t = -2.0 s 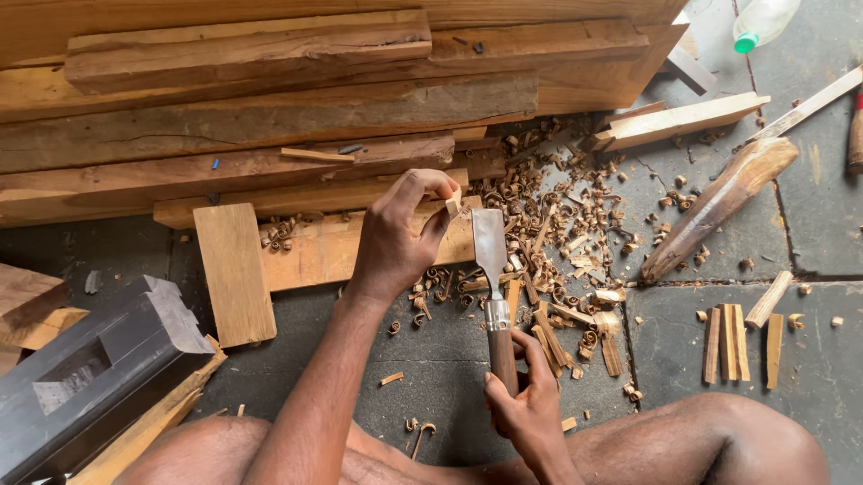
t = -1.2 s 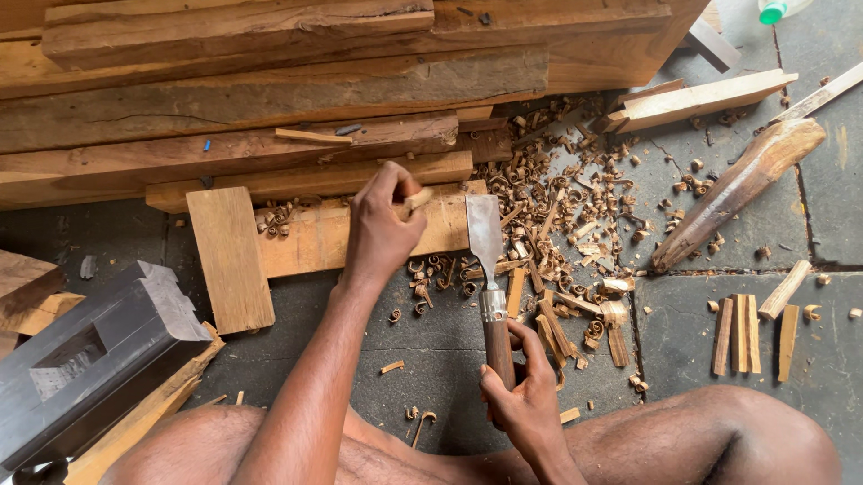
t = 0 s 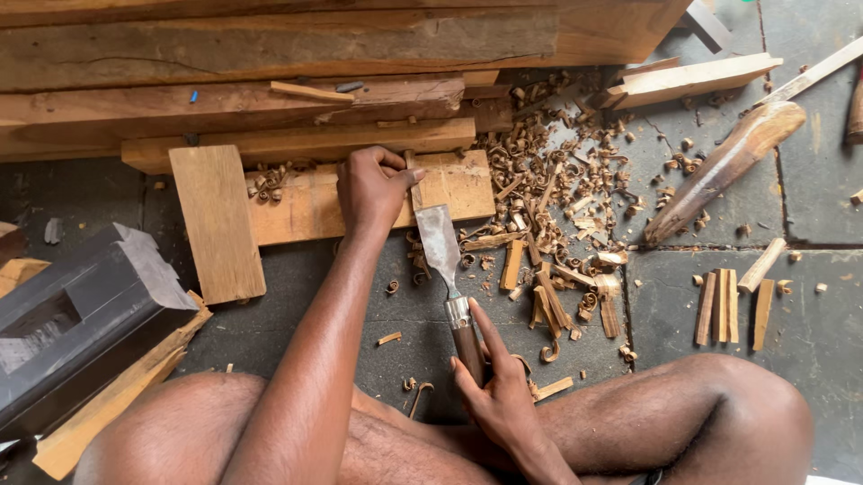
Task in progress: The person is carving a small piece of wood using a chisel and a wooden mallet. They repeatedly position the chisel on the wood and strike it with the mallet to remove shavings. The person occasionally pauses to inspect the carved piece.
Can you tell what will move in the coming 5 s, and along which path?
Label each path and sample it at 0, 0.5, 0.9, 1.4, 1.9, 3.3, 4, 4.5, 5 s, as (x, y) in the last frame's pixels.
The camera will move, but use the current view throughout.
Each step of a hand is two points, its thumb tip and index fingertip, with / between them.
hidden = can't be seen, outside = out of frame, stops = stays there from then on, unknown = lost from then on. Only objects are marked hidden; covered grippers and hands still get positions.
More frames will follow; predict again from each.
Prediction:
wide chisel with wooden handle: (457, 311) (453, 308) (451, 300) (449, 287) (439, 295) (456, 316) stops
left hand: (420, 173)/(404, 173) (425, 173)/(406, 171) (448, 229)/(351, 157) (434, 216)/(358, 154) (340, 105)/(285, 65) (410, 170)/(410, 172) (425, 185)/(416, 191) stops
right hand: (452, 362)/(476, 298) (451, 348)/(472, 297) (447, 339)/(473, 291) (445, 322)/(469, 273) (432, 328)/(457, 274) (450, 356)/(476, 296) (449, 356)/(476, 305) (446, 344)/(473, 292) (444, 351)/(472, 299)

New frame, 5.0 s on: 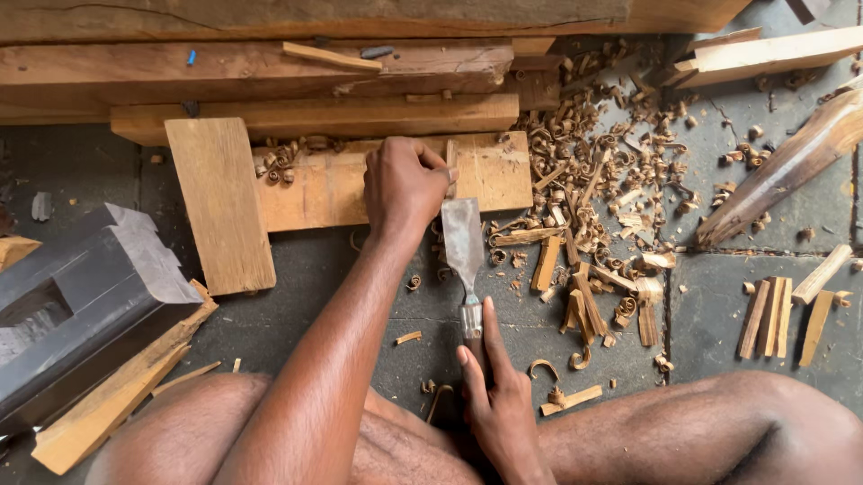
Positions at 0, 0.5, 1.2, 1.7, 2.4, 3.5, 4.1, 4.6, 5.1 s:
wide chisel with wooden handle: (472, 318) (470, 298) (467, 296) (475, 294) (526, 271) (715, 69) (672, 70) (654, 41) (662, 53)
small wooden peg: (450, 168) (449, 148) (449, 148) (449, 148) (461, 143) (484, 191) (491, 177) (491, 167) (488, 165)
left hand: (451, 171)/(443, 180) (462, 228)/(397, 153) (471, 227)/(413, 166) (406, 165)/(408, 121) (464, 187)/(478, 148) (488, 183)/(492, 164) (488, 175)/(491, 164) (485, 158)/(496, 156) (486, 160)/(493, 148)
right hand: (463, 353)/(494, 298) (461, 335)/(496, 280) (458, 328)/(491, 278) (487, 329)/(484, 280) (584, 295)/(531, 255) (657, 52)/(652, 63) (609, 33)/(593, 53) (610, 6)/(588, 47) (611, 13)/(589, 48)

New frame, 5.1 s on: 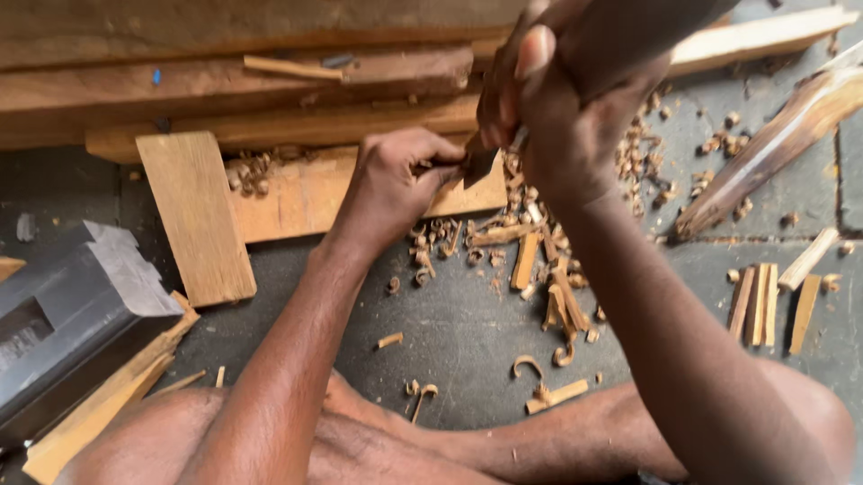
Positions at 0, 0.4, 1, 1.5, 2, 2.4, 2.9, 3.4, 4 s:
wide chisel with wooden handle: (587, 61) (588, 53) (579, 75) (551, 92) (518, 117) (601, 187) (578, 213) (509, 302) (455, 308)
small wooden peg: (457, 172) (453, 179) (461, 182) (457, 188) (461, 186) (425, 195) (432, 193) (411, 183) (404, 174)
left hand: (455, 168)/(461, 155) (454, 176)/(458, 163) (460, 177)/(464, 163) (452, 187)/(463, 166) (466, 183)/(468, 162) (391, 201)/(393, 186) (417, 211)/(411, 200) (415, 193)/(400, 177) (399, 173)/(389, 151)
right hand: (533, 26)/(519, 59) (543, 13)/(521, 84) (512, 28)/(495, 60) (506, 20)/(495, 67) (488, 46)/(489, 60) (570, 157)/(572, 162) (568, 214)/(567, 190) (534, 337)/(503, 320) (451, 360)/(474, 293)

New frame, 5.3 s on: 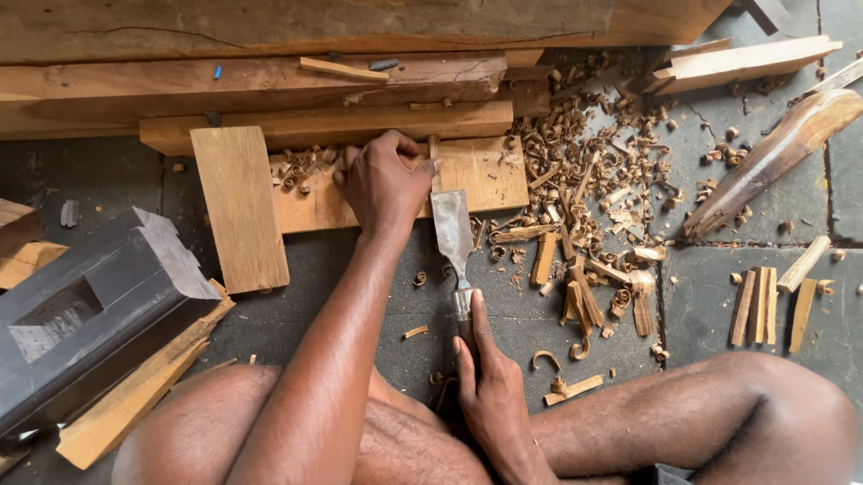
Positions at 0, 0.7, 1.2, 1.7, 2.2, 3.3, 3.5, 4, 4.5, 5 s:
wide chisel with wooden handle: (464, 303) (477, 300) (476, 308) (481, 300) (484, 290) (488, 301) (488, 301) (483, 290) (485, 304) (480, 276)
small wooden peg: (436, 163) (436, 168) (449, 167) (455, 163) (458, 163) (457, 161) (456, 159) (453, 159) (451, 159) (452, 146)
left hand: (438, 167)/(413, 157) (431, 157)/(419, 154) (439, 156)/(435, 160) (445, 176)/(449, 169) (450, 177)/(449, 170) (454, 176)/(448, 165) (453, 174)/(449, 164) (451, 172)/(445, 163) (441, 174)/(428, 164) (440, 162)/(425, 155)
right hand: (458, 340)/(483, 286) (482, 345)/(486, 303) (473, 343)/(494, 293) (478, 334)/(498, 288) (480, 322)/(499, 275) (485, 334)/(505, 287) (485, 334)/(505, 284) (480, 325)/(501, 278) (484, 332)/(505, 282) (478, 306)/(500, 263)

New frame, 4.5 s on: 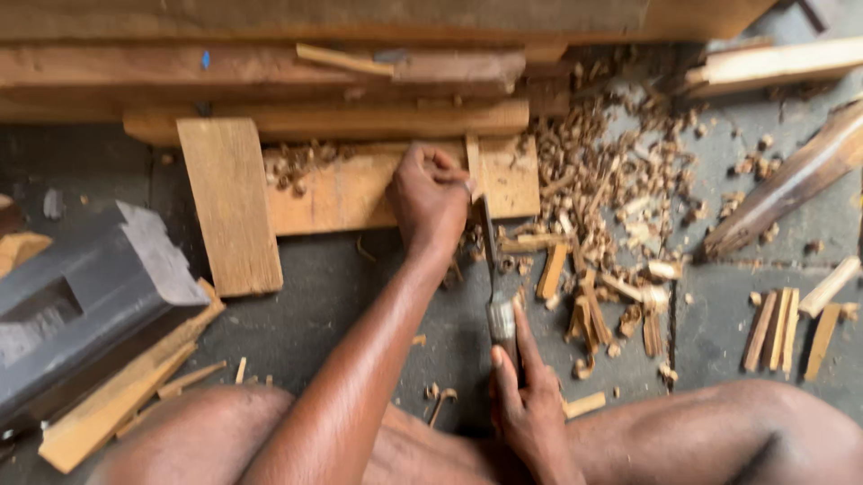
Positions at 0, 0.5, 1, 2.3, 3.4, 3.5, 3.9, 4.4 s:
wide chisel with wooden handle: (500, 321) (496, 290) (490, 291) (688, 160) (637, 52) (650, 51) (602, 50) (628, 73)
left hand: (463, 179)/(450, 168) (462, 165)/(447, 158) (455, 157)/(445, 154) (473, 154)/(474, 139) (484, 157)/(486, 138) (482, 158)/(484, 139) (484, 156)/(488, 139) (493, 163)/(496, 141)
right hand: (497, 350)/(523, 299) (492, 322)/(518, 277) (482, 305)/(507, 256) (727, 92)/(646, 168) (585, 19)/(581, 29) (611, 21)/(605, 22) (559, 20)/(555, 41) (584, 43)/(562, 84)

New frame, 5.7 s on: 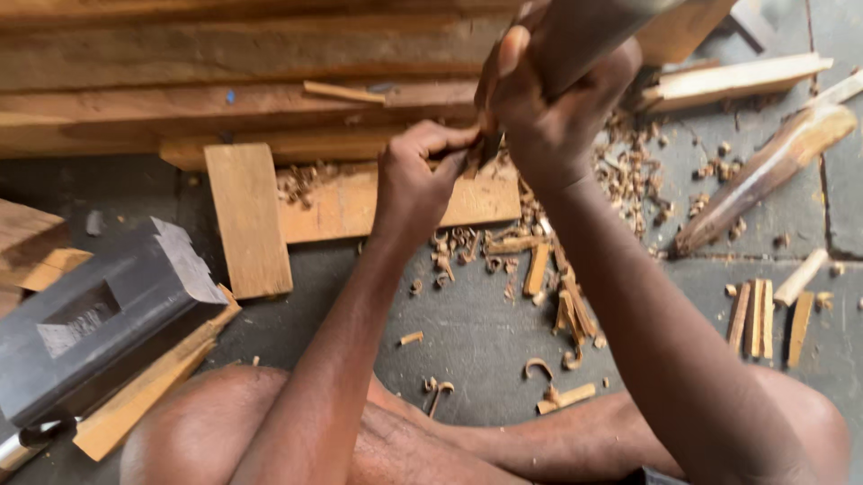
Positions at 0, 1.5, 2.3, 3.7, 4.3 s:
wide chisel with wooden handle: (556, 65) (544, 91) (587, 87) (497, 105) (504, 118)
small wooden peg: (473, 156) (475, 175) (487, 168) hidden (453, 192)
left hand: (470, 153)/(475, 137) (475, 174)/(480, 158) (473, 171)/(476, 155) (455, 169)/(460, 156) (463, 179)/(461, 162)
right hand: (519, 53)/(512, 92) (506, 76)/(509, 113) (522, 80)/(518, 97) (471, 104)/(476, 135) (470, 109)/(474, 109)

